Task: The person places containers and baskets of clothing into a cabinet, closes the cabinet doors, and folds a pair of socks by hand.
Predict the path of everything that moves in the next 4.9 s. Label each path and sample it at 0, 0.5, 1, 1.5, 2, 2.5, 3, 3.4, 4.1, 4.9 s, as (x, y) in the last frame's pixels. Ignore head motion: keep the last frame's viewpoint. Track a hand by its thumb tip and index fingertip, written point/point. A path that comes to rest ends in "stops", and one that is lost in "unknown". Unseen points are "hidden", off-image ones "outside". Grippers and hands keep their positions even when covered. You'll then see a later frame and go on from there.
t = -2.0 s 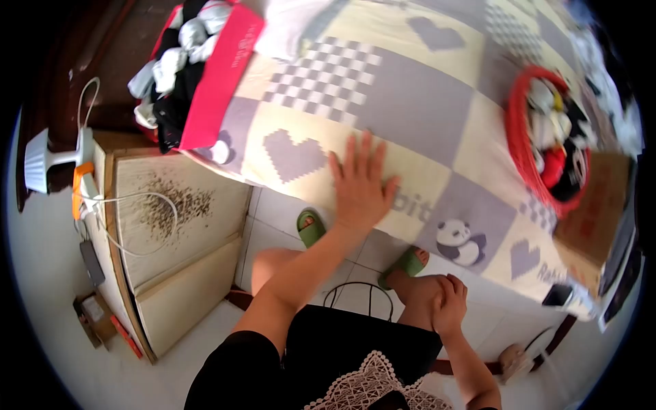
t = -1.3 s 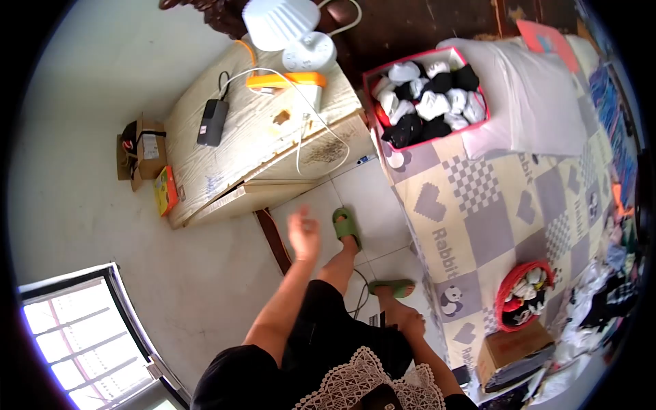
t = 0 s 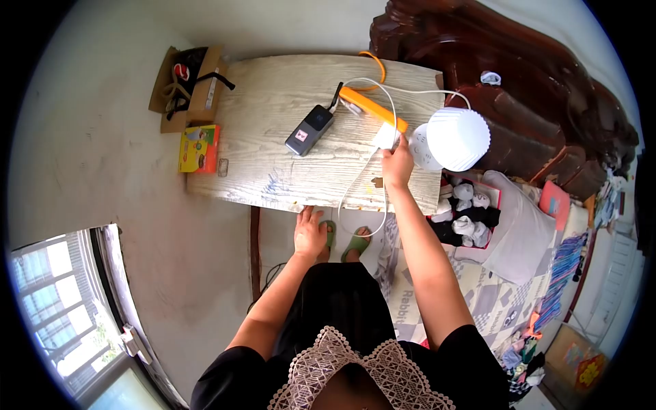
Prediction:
orange power strip with white charger: (373, 110) (366, 89) stops
white charging cable: (385, 200) (373, 200) (390, 198) (398, 208) stops
pale wooden cabinet door: (261, 206) (261, 206) (261, 206) (252, 201) (262, 214) (244, 223) (230, 224) stops
pale cabinet door with speckled stain: (362, 203) (362, 203) (362, 203) (362, 203) (369, 203) (371, 211) (388, 242) (399, 246) (387, 237) (387, 237)
left hand: (324, 224)/(322, 212) (370, 204)/(367, 201) (362, 197)/(365, 192) (303, 221)/(294, 204) (295, 248)/(289, 238) (257, 286)/(257, 279) (223, 287)/(222, 282) (228, 286)/(225, 279) (341, 276)/(345, 269) (416, 248)/(423, 238)
right hand: (385, 149)/(399, 135) (388, 141)/(401, 124) (386, 199)/(386, 192) (346, 229)/(338, 224) (329, 234)/(330, 207) (327, 247)/(326, 227) (368, 292)/(366, 286) (392, 296)/(395, 288) (404, 279)/(405, 275) (444, 243)/(449, 239)

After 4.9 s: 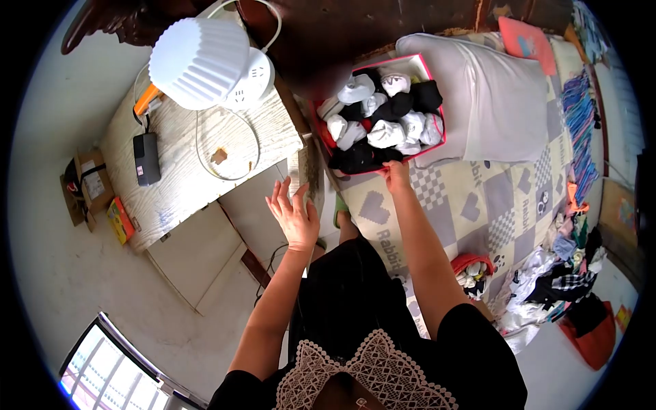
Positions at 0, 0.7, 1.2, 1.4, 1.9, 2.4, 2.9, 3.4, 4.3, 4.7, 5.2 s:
pink box of socks: (381, 117) (377, 248) (228, 325) (214, 314) (215, 259) (236, 197) (204, 202) (241, 223) stops
left hand: (307, 202)/(305, 186) (330, 274)/(322, 227) (213, 350)/(200, 315) (211, 343)/(198, 310) (212, 278)/(210, 269) (241, 254)/(242, 250) (231, 232)/(230, 227) (234, 233)/(236, 226) (270, 272)/(271, 265) (360, 318)/(364, 314) (429, 365)/(430, 361)
right hand: (384, 160)/(391, 151) (443, 268)/(445, 249) (323, 322)/(318, 310) (291, 301)/(286, 295) (261, 241)/(260, 235) (266, 184)/(265, 178) (221, 171)/(220, 167) (230, 196)/(235, 186) (260, 293)/(256, 281) (365, 347)/(367, 337) (426, 370)/(432, 364)

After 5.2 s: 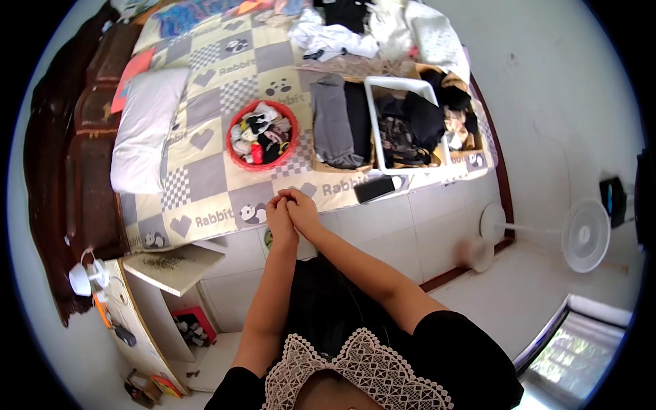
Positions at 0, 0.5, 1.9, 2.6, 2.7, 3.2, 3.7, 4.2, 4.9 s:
red woven basket of socks: (262, 135) (262, 135) (263, 138) (250, 152) stops
cardboard box of black and beige underwear: (456, 118) (456, 118) (456, 118) (456, 118) (456, 118) (456, 118) (450, 113) (465, 172) (476, 211)
left hand: (282, 197)/(281, 195) (324, 187)/(325, 186) (254, 165)/(253, 163) (280, 197)/(284, 198) (311, 193)/(312, 193) (394, 167)/(396, 171) (420, 169)/(420, 173) (428, 171)/(427, 173) (448, 205)/(441, 195)
right hand: (288, 202)/(280, 193) (326, 194)/(323, 185) (294, 192)/(292, 192) (398, 177)/(401, 181) (413, 172)/(414, 174) (455, 164)/(453, 169) (455, 153)/(452, 154) (473, 223)/(471, 221) (458, 279)/(460, 278)

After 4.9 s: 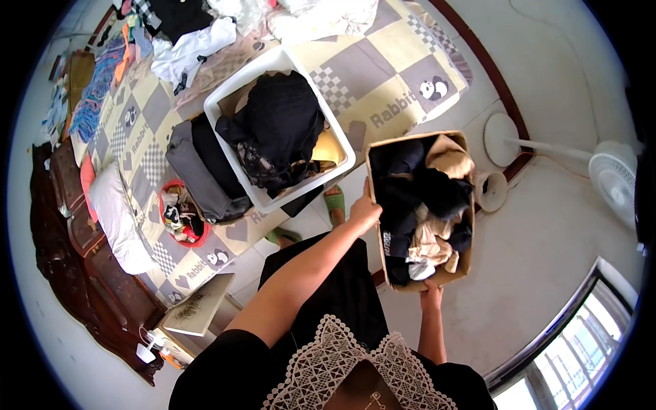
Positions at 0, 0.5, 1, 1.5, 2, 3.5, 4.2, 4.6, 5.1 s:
cardboard box of black and beige underwear: (422, 210) (403, 190) (177, 299) (208, 370) (229, 373) (209, 307) (201, 308) stops
left hand: (377, 209)/(371, 191) (345, 242)/(344, 244) (214, 339)/(206, 329) (240, 387)/(238, 385) (258, 384)/(257, 383) (222, 322)/(223, 321) (215, 316)/(214, 319) (209, 318)/(208, 318) (222, 315)/(217, 312)
right hand: (428, 280)/(434, 274) (478, 276)/(487, 260) (285, 290)/(287, 272) (217, 345)/(218, 338) (232, 348)/(233, 345) (217, 306)/(217, 298) (209, 311)/(208, 304) (218, 319)/(220, 316) (199, 257)/(203, 245)

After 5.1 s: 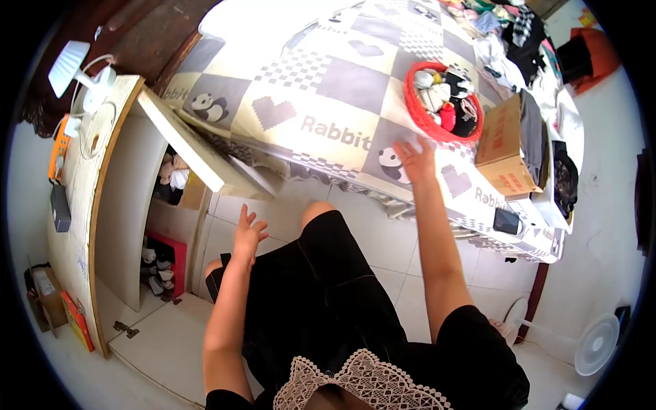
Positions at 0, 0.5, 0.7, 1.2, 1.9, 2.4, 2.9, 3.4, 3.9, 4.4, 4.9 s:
red woven basket of socks: (443, 102) (441, 104) (433, 118) (392, 183) (187, 288) (170, 259) (167, 244) (168, 238) (163, 233) (168, 237) (158, 232)
left hand: (263, 221)/(242, 206) (277, 227)/(264, 210) (277, 239)/(273, 225) (278, 269)/(278, 250) (172, 333)/(171, 317) (177, 297)/(175, 294) (173, 274)/(168, 274) (156, 260)/(156, 261) (151, 250)/(155, 253) (160, 256)/(166, 260) (163, 239)/(169, 236)
right hand: (419, 137)/(414, 137) (435, 133)/(432, 131) (435, 153)/(433, 153) (419, 241)/(419, 229) (236, 295)/(223, 273) (193, 251)/(187, 241) (182, 232)/(179, 225) (170, 223)/(169, 216) (160, 215)/(164, 198) (162, 216)/(168, 200) (204, 233)/(203, 230)

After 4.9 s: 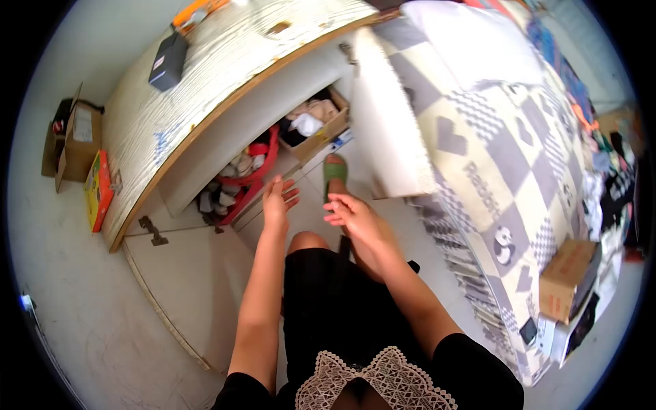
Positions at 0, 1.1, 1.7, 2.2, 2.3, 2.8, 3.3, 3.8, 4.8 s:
cardboard box of folded gray and black clothes: (569, 280) (573, 279) (551, 301) (536, 300) (536, 299) (510, 296) (418, 280) (266, 256) (179, 203)
left hand: (278, 177)/(279, 175) (451, 260)/(451, 253) (513, 314)/(503, 291) (510, 311)/(512, 281) (509, 308)/(511, 278) (470, 322)/(496, 287) (341, 408)/(327, 378) (257, 329)/(240, 299) (150, 213)/(146, 206)
right hand: (336, 203)/(331, 197) (565, 284)/(568, 283) (508, 339)/(511, 339) (518, 362)/(525, 359) (516, 346)/(518, 344) (500, 321)/(496, 313) (466, 309)/(455, 297) (347, 239)/(334, 234) (221, 170)/(217, 169)

